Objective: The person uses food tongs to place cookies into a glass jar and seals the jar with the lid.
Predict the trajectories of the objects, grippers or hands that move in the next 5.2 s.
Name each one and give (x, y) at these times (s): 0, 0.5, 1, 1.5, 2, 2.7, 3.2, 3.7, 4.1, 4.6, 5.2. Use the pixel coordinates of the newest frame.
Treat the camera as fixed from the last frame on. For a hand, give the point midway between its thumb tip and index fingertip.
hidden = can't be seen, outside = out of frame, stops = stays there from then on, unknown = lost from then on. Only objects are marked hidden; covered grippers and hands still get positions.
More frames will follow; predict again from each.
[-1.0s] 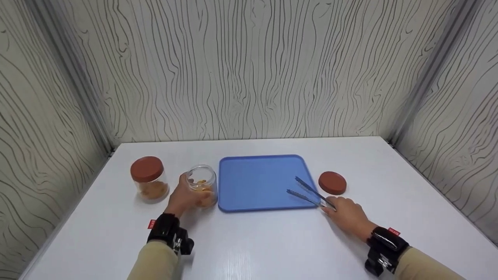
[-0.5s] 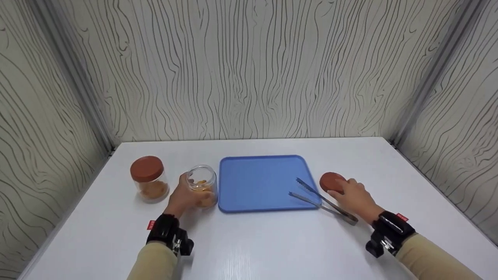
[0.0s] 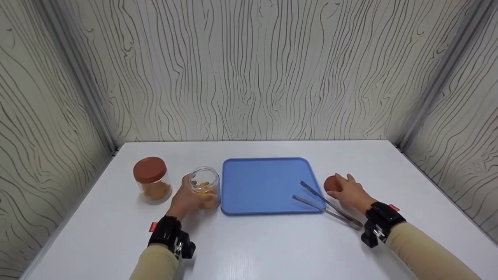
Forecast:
red-brown jar lid: (336, 186) (336, 185) (336, 182) (333, 177) (325, 175) (314, 178) (309, 181) (300, 182) (294, 182) (288, 183) (270, 184)
right hand: (338, 190) (334, 191) (334, 186) (332, 183) (324, 181) (312, 183) (307, 187) (299, 189) (293, 190) (286, 191) (268, 193)

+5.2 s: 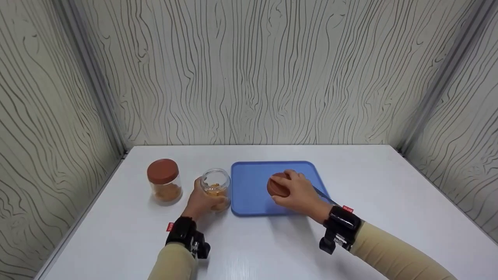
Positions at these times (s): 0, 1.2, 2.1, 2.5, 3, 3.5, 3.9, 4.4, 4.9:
red-brown jar lid: (280, 185) (261, 189) (249, 187) (240, 186) (232, 184) (220, 179) (215, 176) stops
right hand: (279, 194) (259, 198) (247, 196) (239, 194) (232, 193) (219, 188) (212, 187) (210, 186) (210, 183)

